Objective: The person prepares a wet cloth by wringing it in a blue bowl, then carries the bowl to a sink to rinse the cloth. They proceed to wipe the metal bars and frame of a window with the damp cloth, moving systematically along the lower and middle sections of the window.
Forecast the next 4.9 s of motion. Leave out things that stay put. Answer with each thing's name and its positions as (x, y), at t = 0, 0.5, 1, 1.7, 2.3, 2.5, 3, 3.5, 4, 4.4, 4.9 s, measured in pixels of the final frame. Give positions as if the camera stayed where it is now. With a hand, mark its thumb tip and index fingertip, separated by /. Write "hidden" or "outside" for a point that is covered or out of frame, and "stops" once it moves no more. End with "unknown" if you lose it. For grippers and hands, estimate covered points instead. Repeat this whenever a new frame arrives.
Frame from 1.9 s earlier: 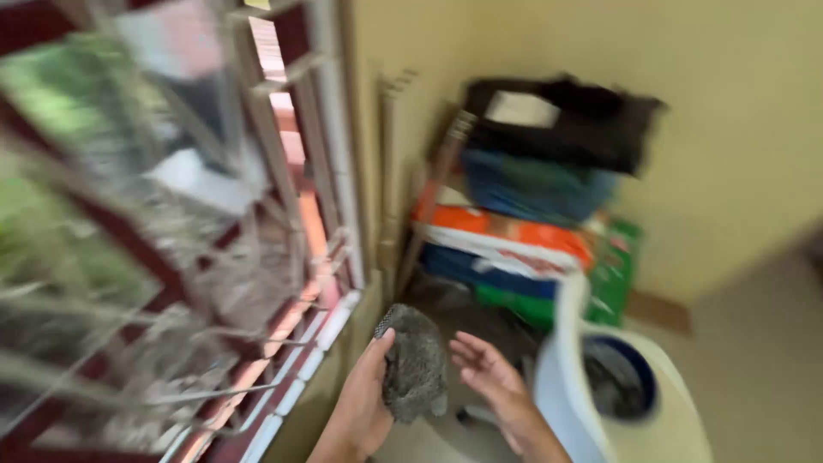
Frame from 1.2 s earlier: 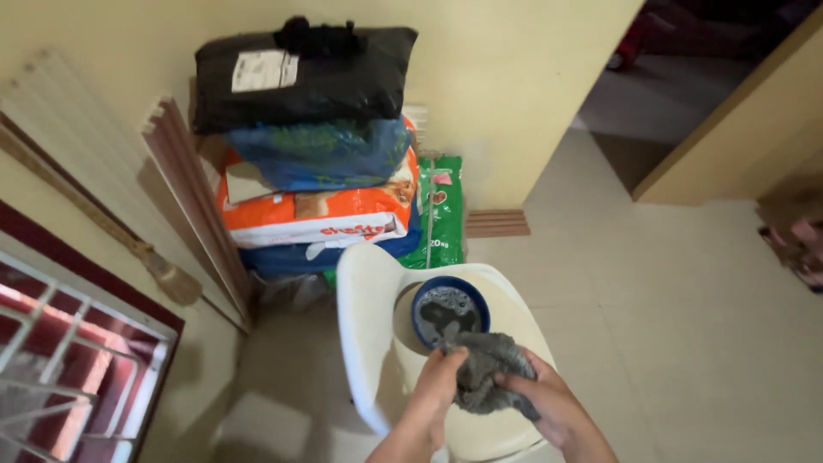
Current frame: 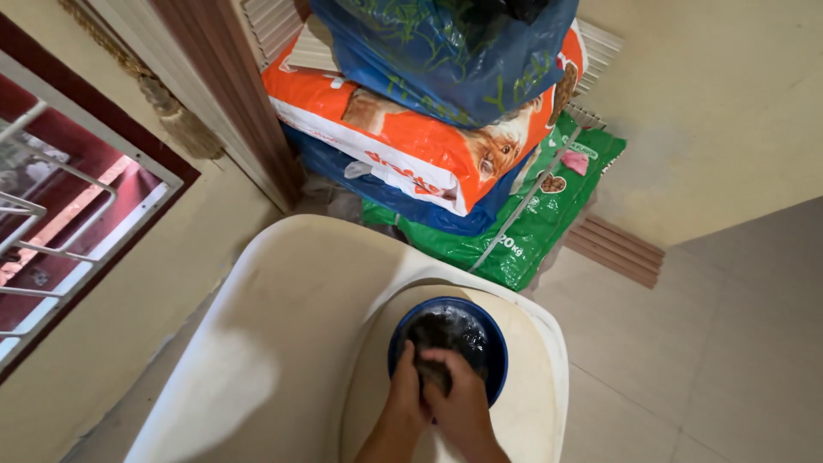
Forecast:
grey cloth: (433, 365) (441, 361) (447, 342) (410, 374) (410, 374) (410, 374) (410, 374) hidden hidden hidden hidden
blue plastic bowl: (447, 355) (447, 355) (447, 355) (452, 360) outside outside hidden hidden hidden hidden hidden
left hand: (410, 340)/(444, 346) (423, 350)/(424, 345) (449, 366)/(443, 361) (392, 369)/(392, 358) outside outside unknown
right hand: (434, 383)/(423, 354) (460, 350)/(455, 331) (463, 360)/(457, 345) (506, 348)/(507, 341) (431, 349)/(427, 302) outside/(120, 428) unknown

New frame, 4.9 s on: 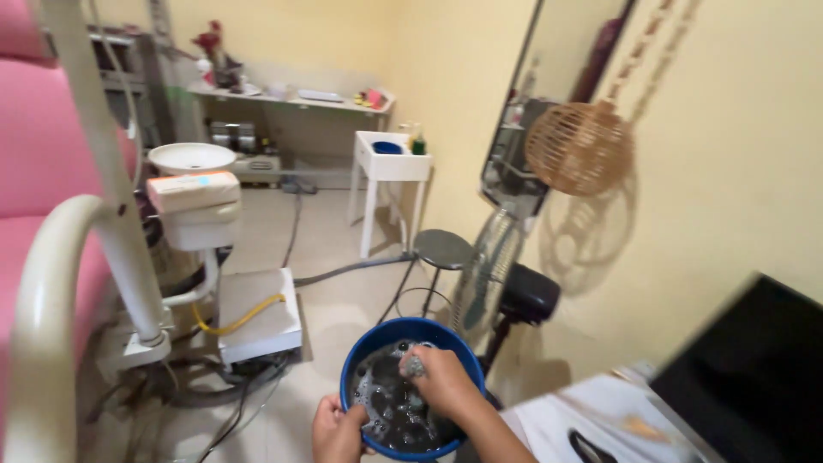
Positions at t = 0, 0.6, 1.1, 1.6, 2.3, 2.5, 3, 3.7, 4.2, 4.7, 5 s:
grey cloth: (413, 365) (377, 263) (373, 197) (362, 162) (376, 127) (385, 121) (399, 171) (390, 177) (393, 169) stops
blue plastic bowl: (411, 388) (382, 255) (373, 207) (367, 178) (367, 142) (369, 135) (373, 125) (381, 131) (385, 135) stops
blue plastic bowl: (387, 148) (387, 148) (387, 148) (387, 148) (387, 148) (387, 148) (395, 161) (395, 172) (404, 164) stops
left hand: (362, 412)/(354, 409) (352, 271)/(345, 266) (350, 218)/(346, 216) (348, 185)/(345, 183) (352, 149)/(348, 146) (355, 141)/(350, 139) (358, 128)/(355, 125) (367, 131)/(366, 129) (374, 135)/(373, 132) (375, 138)/(375, 135) (377, 140)/(378, 138)
right hand: (411, 376)/(400, 370) (380, 275)/(374, 257) (365, 193)/(363, 193) (353, 162)/(355, 164) (373, 123)/(372, 132) (383, 113)/(379, 117) (397, 159)/(401, 168) (395, 172)/(395, 179) (400, 165)/(405, 168) stops

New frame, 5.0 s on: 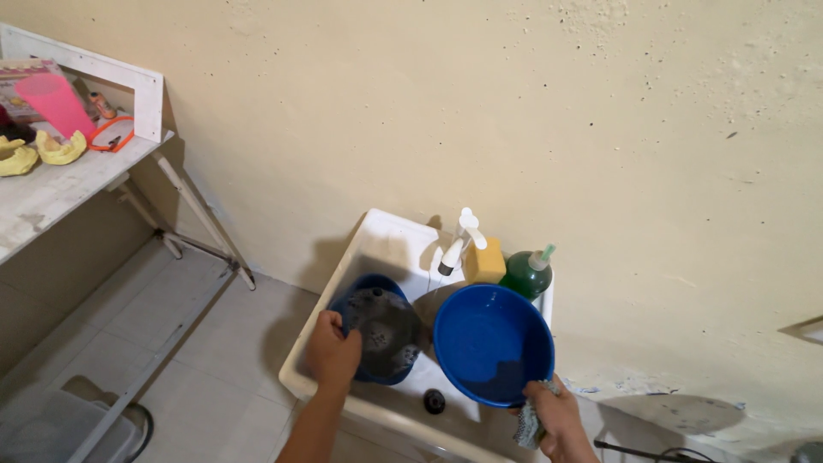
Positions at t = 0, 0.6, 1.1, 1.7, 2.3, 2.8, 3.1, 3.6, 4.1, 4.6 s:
grey cloth: (531, 417) (513, 412) (520, 416) (525, 416) (528, 417) (536, 422) (544, 423) (542, 422) (543, 419) (566, 435)
blue plastic bowl: (374, 329) (375, 324) (376, 304) (380, 315) (409, 335) (414, 343) (418, 339) (416, 340) (415, 323) (415, 323)
blue plastic bowl: (492, 345) (477, 338) (485, 339) (491, 340) (490, 340) (498, 341) (507, 342) (506, 339) (502, 338) (525, 346)
left hand: (351, 337)/(344, 328) (362, 327)/(358, 314) (365, 319)/(377, 318) (364, 324)/(366, 312) (369, 334)/(360, 340) (369, 356)/(373, 332) (375, 342)/(376, 314) (370, 343)/(375, 319) (449, 318)/(431, 311) (489, 353)/(474, 322)
right hand: (525, 387)/(527, 371) (508, 380)/(510, 365) (513, 383)/(515, 367) (519, 385)/(524, 364) (520, 385)/(526, 366) (529, 390)/(535, 368) (536, 391)/(543, 371) (536, 388)/(543, 367) (535, 386)/(538, 370) (559, 402)/(558, 383)

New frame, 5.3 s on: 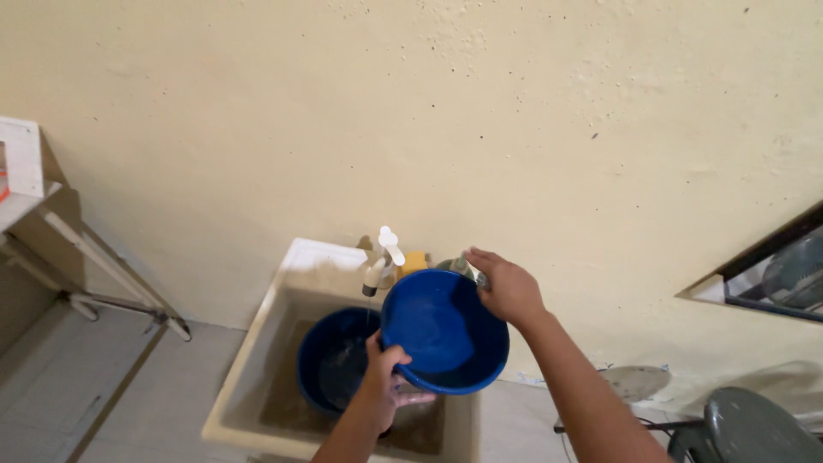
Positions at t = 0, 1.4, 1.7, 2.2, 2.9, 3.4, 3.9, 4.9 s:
grey cloth: (481, 275) (596, 358) (747, 422) outside outside outside outside hidden
blue plastic bowl: (444, 331) (578, 405) (734, 456) outside outside outside outside hidden
left hand: (409, 353)/(390, 330) (531, 405)/(520, 370) (678, 439)/(659, 400) outside outside outside outside unknown
right hand: (486, 287)/(463, 253) (612, 374)/(607, 359) (765, 448)/(748, 427) outside outside outside outside unknown

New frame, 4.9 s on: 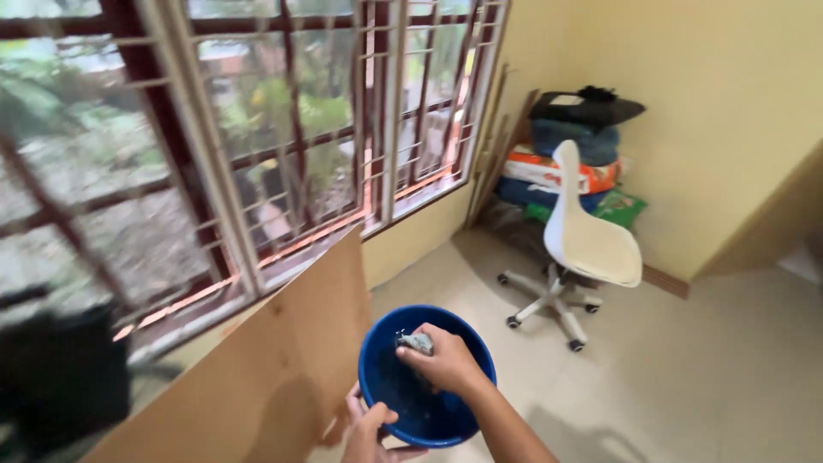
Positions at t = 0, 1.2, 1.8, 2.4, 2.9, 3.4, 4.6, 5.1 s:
grey cloth: (415, 345) (603, 252) (600, 246) (585, 246) hidden hidden hidden hidden
blue plastic bowl: (427, 376) (612, 238) (605, 245) (586, 247) (586, 242) hidden hidden hidden
left hand: (390, 417)/(375, 382) (589, 234)/(584, 229) (587, 245)/(576, 244) (576, 253)/(563, 251) (582, 236)/(565, 240) (524, 143)/(508, 139) outside unknown
right hand: (399, 351)/(410, 348) (615, 236)/(617, 237) (616, 236)/(612, 233) (597, 229)/(592, 229) (600, 198)/(598, 202) (535, 120)/(531, 122) outside unknown

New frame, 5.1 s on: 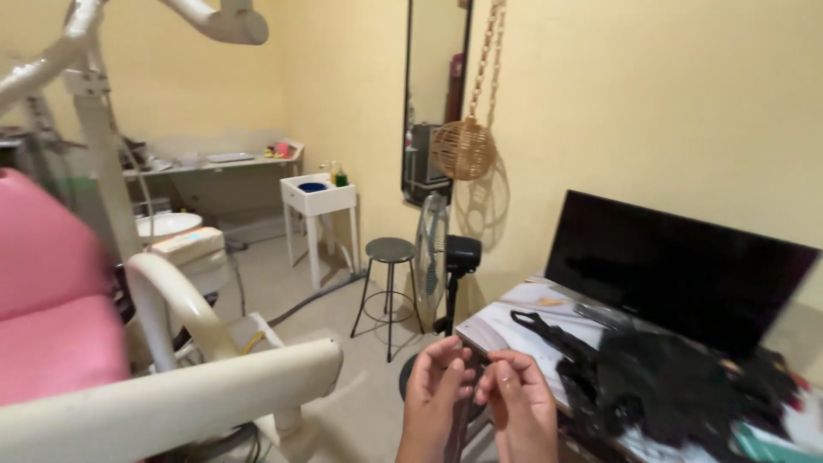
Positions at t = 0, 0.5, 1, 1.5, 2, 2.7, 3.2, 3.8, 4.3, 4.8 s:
left hand: (459, 361)/(456, 343) (331, 349)/(319, 331) unknown
right hand: (501, 367)/(492, 358) (384, 328)/(372, 324) outside unknown

